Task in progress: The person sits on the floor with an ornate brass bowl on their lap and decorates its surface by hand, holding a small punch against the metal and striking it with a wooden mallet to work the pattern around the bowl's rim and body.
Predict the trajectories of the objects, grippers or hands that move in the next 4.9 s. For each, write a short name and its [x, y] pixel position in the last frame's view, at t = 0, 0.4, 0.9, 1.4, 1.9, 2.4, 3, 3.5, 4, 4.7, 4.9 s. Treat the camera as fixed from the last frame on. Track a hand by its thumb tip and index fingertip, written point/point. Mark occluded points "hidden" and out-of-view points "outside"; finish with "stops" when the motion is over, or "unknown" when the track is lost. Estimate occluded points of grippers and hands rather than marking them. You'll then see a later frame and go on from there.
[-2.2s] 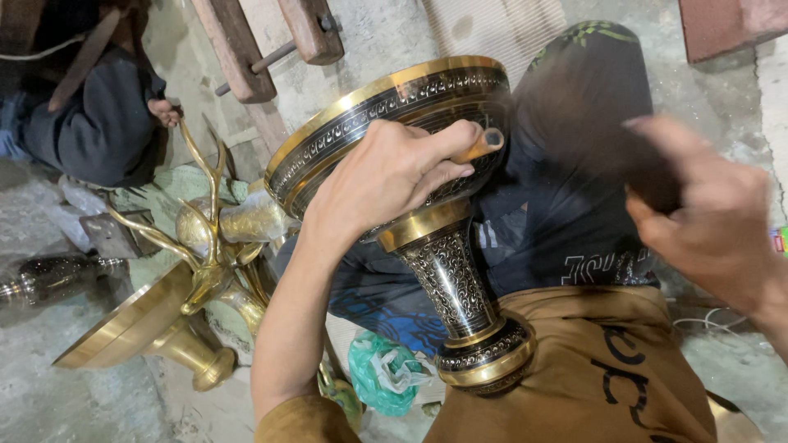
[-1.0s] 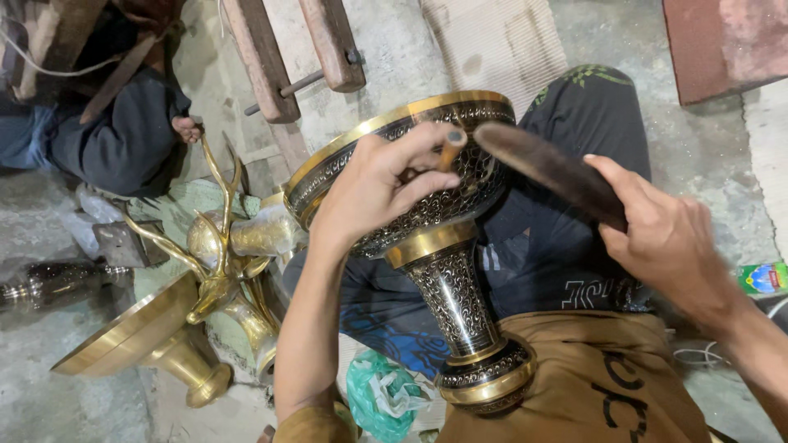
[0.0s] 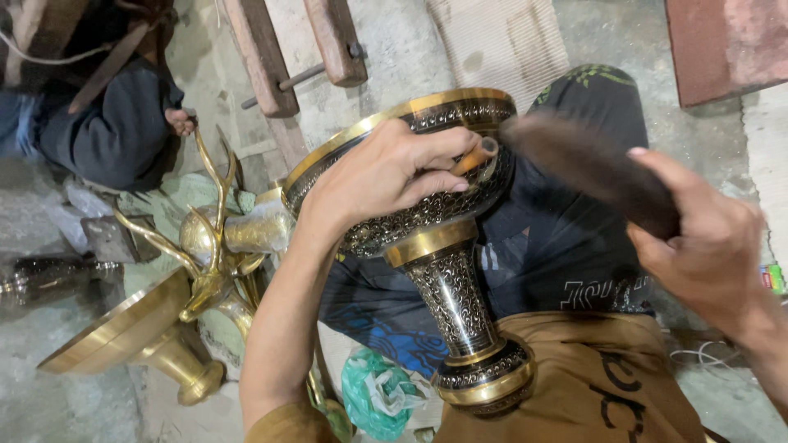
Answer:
small orange-handled punch: [473, 159] [476, 157] [480, 157] [486, 155] [485, 154] [486, 139] [487, 149] [501, 134] [503, 143] [499, 136] [499, 135]
dark wooden mallet stick: [595, 175] [606, 174] [583, 188] [646, 158] [588, 182] [627, 157] [584, 180] [568, 182] [666, 162] [604, 170] [598, 169]
left hand: [469, 184]/[476, 154] [472, 187]/[476, 155] [471, 190]/[482, 149] [467, 186]/[494, 142] [468, 187]/[488, 145] [479, 171]/[494, 127] [477, 185]/[483, 148] [488, 172]/[499, 131] [484, 168]/[483, 145] [490, 169]/[482, 135] [492, 167]/[481, 134]
right hand: [622, 213]/[639, 145] [620, 220]/[644, 158] [616, 227]/[630, 172] [619, 224]/[637, 175] [615, 224]/[634, 176] [611, 226]/[635, 181] [619, 223]/[636, 178] [599, 237]/[603, 174] [614, 220]/[635, 175] [619, 216]/[636, 162] [626, 212]/[645, 154]

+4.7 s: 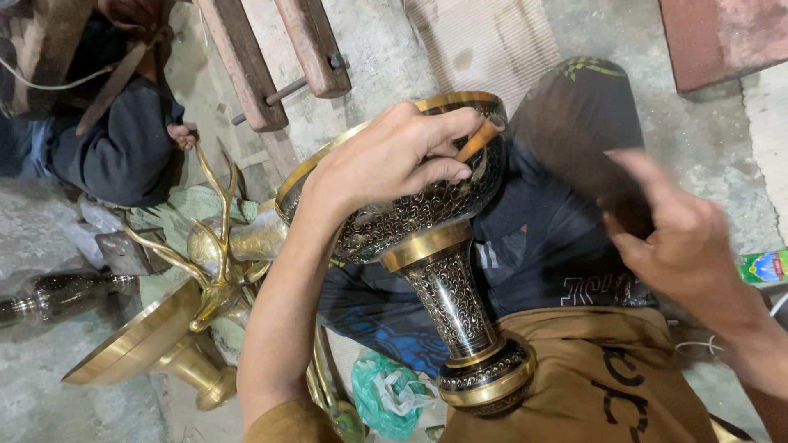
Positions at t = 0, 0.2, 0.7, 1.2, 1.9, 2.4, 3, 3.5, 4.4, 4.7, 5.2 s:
small orange-handled punch: [478, 140] [478, 140] [478, 134] [480, 135] [481, 132] [481, 133] [410, 171] [424, 170] [427, 174] stops
dark wooden mallet stick: [591, 166] [584, 166] [611, 148] [666, 125] [638, 154] [636, 158] [552, 162] [642, 102] [553, 154] [594, 143] [565, 135]
left hand: [471, 174]/[460, 141] [473, 172]/[459, 140] [474, 168]/[470, 133] [473, 164]/[471, 131] [471, 163]/[477, 131] [471, 164]/[470, 135] [437, 185]/[416, 158] [443, 184]/[428, 158] [447, 188]/[424, 175] [442, 189]/[430, 163] [442, 190]/[426, 170]
right hand: [609, 212]/[622, 157] [615, 208]/[630, 149] [610, 208]/[631, 148] [602, 211]/[626, 154] [607, 207]/[638, 163] [604, 209]/[641, 164] [590, 223]/[578, 155] [634, 189]/[646, 108] [660, 184]/[617, 111] [637, 185]/[632, 95] [647, 184]/[604, 113]

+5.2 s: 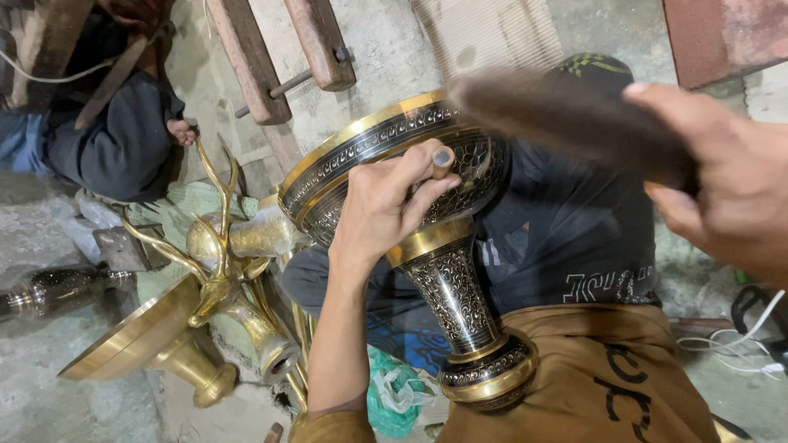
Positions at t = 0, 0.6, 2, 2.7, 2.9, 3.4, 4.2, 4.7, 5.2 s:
small orange-handled punch: [441, 165] [446, 162] [437, 149] [374, 112] [450, 127] [461, 131] stops
dark wooden mallet stick: [576, 127] [574, 142] [571, 131] [566, 154] [548, 174] [636, 120] [623, 114] [577, 147] [629, 106]
left hand: [451, 181]/[436, 160] [454, 184]/[438, 159] [449, 171]/[442, 130] [409, 128]/[388, 89] [455, 161]/[465, 124] [456, 164]/[461, 116] [456, 164]/[464, 116] stops
right hand: [658, 176]/[618, 103] [658, 173]/[622, 101] [628, 174]/[612, 101] [619, 212]/[601, 142] [592, 233]/[585, 167] [610, 183]/[632, 126] [618, 191]/[626, 121] [619, 191]/[630, 124] [613, 194]/[625, 125]

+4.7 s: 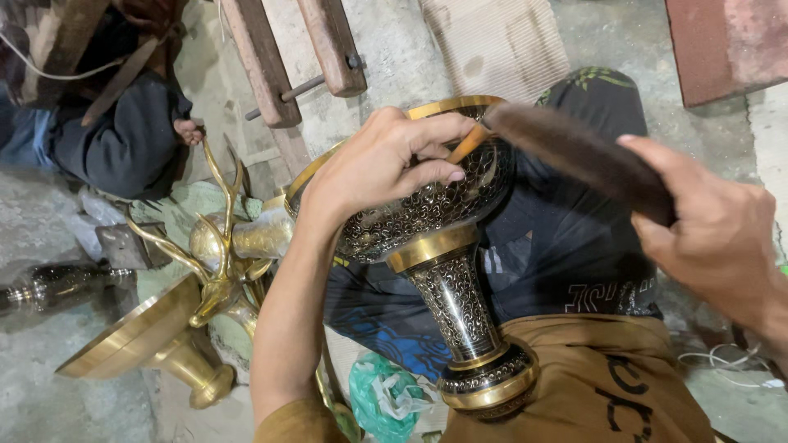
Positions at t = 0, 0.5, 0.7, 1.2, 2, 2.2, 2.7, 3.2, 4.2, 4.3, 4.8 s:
small orange-handled punch: [469, 143] [472, 141] [473, 139] [470, 133] [480, 128] [481, 127] [484, 126] [486, 128] [488, 126] [486, 117] [473, 122]
dark wooden mallet stick: [585, 160] [637, 122] [638, 121] [584, 150] [550, 184] [558, 182] [610, 160] [585, 168] [585, 165] [611, 160] [587, 164]
left hand: [465, 173]/[480, 125] [462, 171]/[480, 124] [462, 169]/[482, 124] [463, 165]/[478, 121] [471, 162]/[494, 104] [471, 159]/[493, 107] [473, 160]/[491, 114] [474, 159]/[494, 118] [474, 153]/[503, 110] [474, 151]/[495, 104] [472, 151]/[473, 101]
right hand: [625, 204]/[638, 139] [619, 207]/[633, 140] [623, 207]/[638, 137] [637, 208]/[632, 141] [589, 244]/[587, 173] [600, 236]/[598, 167] [607, 214]/[634, 146] [606, 222]/[623, 159] [608, 227]/[622, 168] [618, 221]/[638, 168] [613, 237]/[607, 160]

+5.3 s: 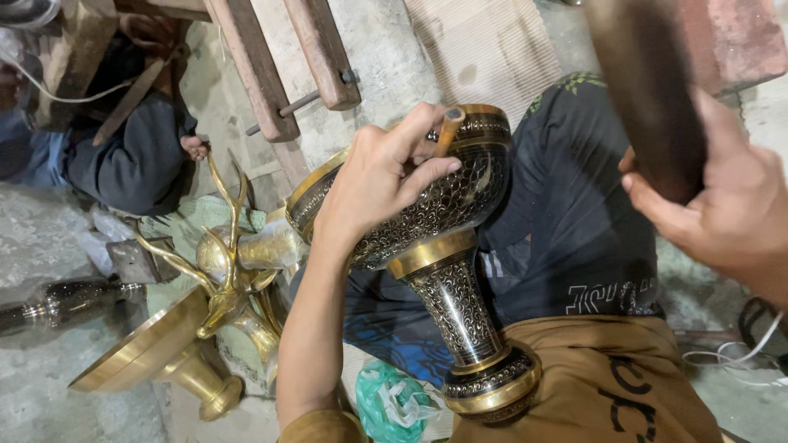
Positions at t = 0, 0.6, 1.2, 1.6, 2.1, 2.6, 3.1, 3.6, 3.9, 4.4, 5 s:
small orange-handled punch: [448, 132] [449, 130] [450, 129] [450, 128] [451, 119] [470, 128] [491, 135] stops
dark wooden mallet stick: [650, 92] [596, 114] [600, 124] [593, 136] [574, 142] [578, 153] [623, 167] [585, 172] [635, 154] [596, 179] [628, 171]
left hand: [458, 164]/[448, 115] [459, 163]/[447, 116] [456, 161]/[447, 116] [459, 160]/[450, 113] [457, 152]/[455, 98] [473, 154]/[481, 98] [479, 166]/[504, 117] [478, 163]/[498, 123] [476, 162]/[499, 124] [477, 165]/[499, 125] [482, 162]/[506, 118]
right hand: [629, 180]/[640, 109] [632, 181]/[611, 101] [632, 186]/[622, 103] [634, 182]/[627, 100] [608, 192]/[605, 115] [612, 218]/[602, 138] [588, 230]/[618, 176] [597, 229]/[617, 171] [599, 234]/[624, 171] [593, 237]/[618, 178] [593, 240]/[615, 183]

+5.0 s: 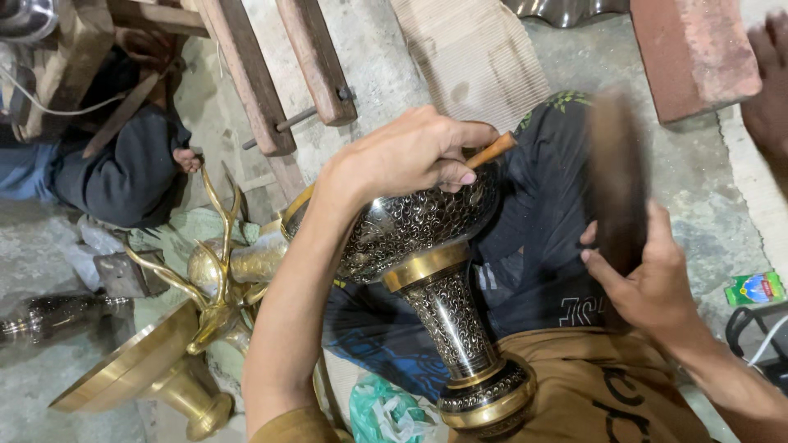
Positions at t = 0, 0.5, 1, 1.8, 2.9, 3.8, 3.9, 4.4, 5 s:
black and gold engraved brass pedestal bowl: [415, 244] [415, 244] [415, 244] [406, 258] [389, 273] stops
small orange-handled punch: [490, 151] [493, 151] [384, 200] [273, 250] [379, 239] [359, 244] [357, 245] hidden hidden
dark wooden mallet stick: [617, 187] [660, 165] [613, 159] [465, 88] [527, 178] [488, 212] [497, 194] [470, 205] [440, 210]
left hand: [477, 178]/[499, 137] [480, 178]/[496, 140] [379, 154]/[364, 113] [287, 239]/[278, 233] [388, 247]/[372, 224] [393, 246]/[391, 239] [380, 241]/[352, 220] [391, 244]/[372, 239] [387, 243]/[375, 239]
right hand: [584, 254]/[604, 199] [597, 245]/[630, 190] [580, 225]/[603, 188] [448, 151]/[460, 94] [563, 219]/[568, 180] [567, 231]/[533, 188] [569, 219]/[545, 179] [596, 195]/[527, 151] [556, 200]/[485, 156]

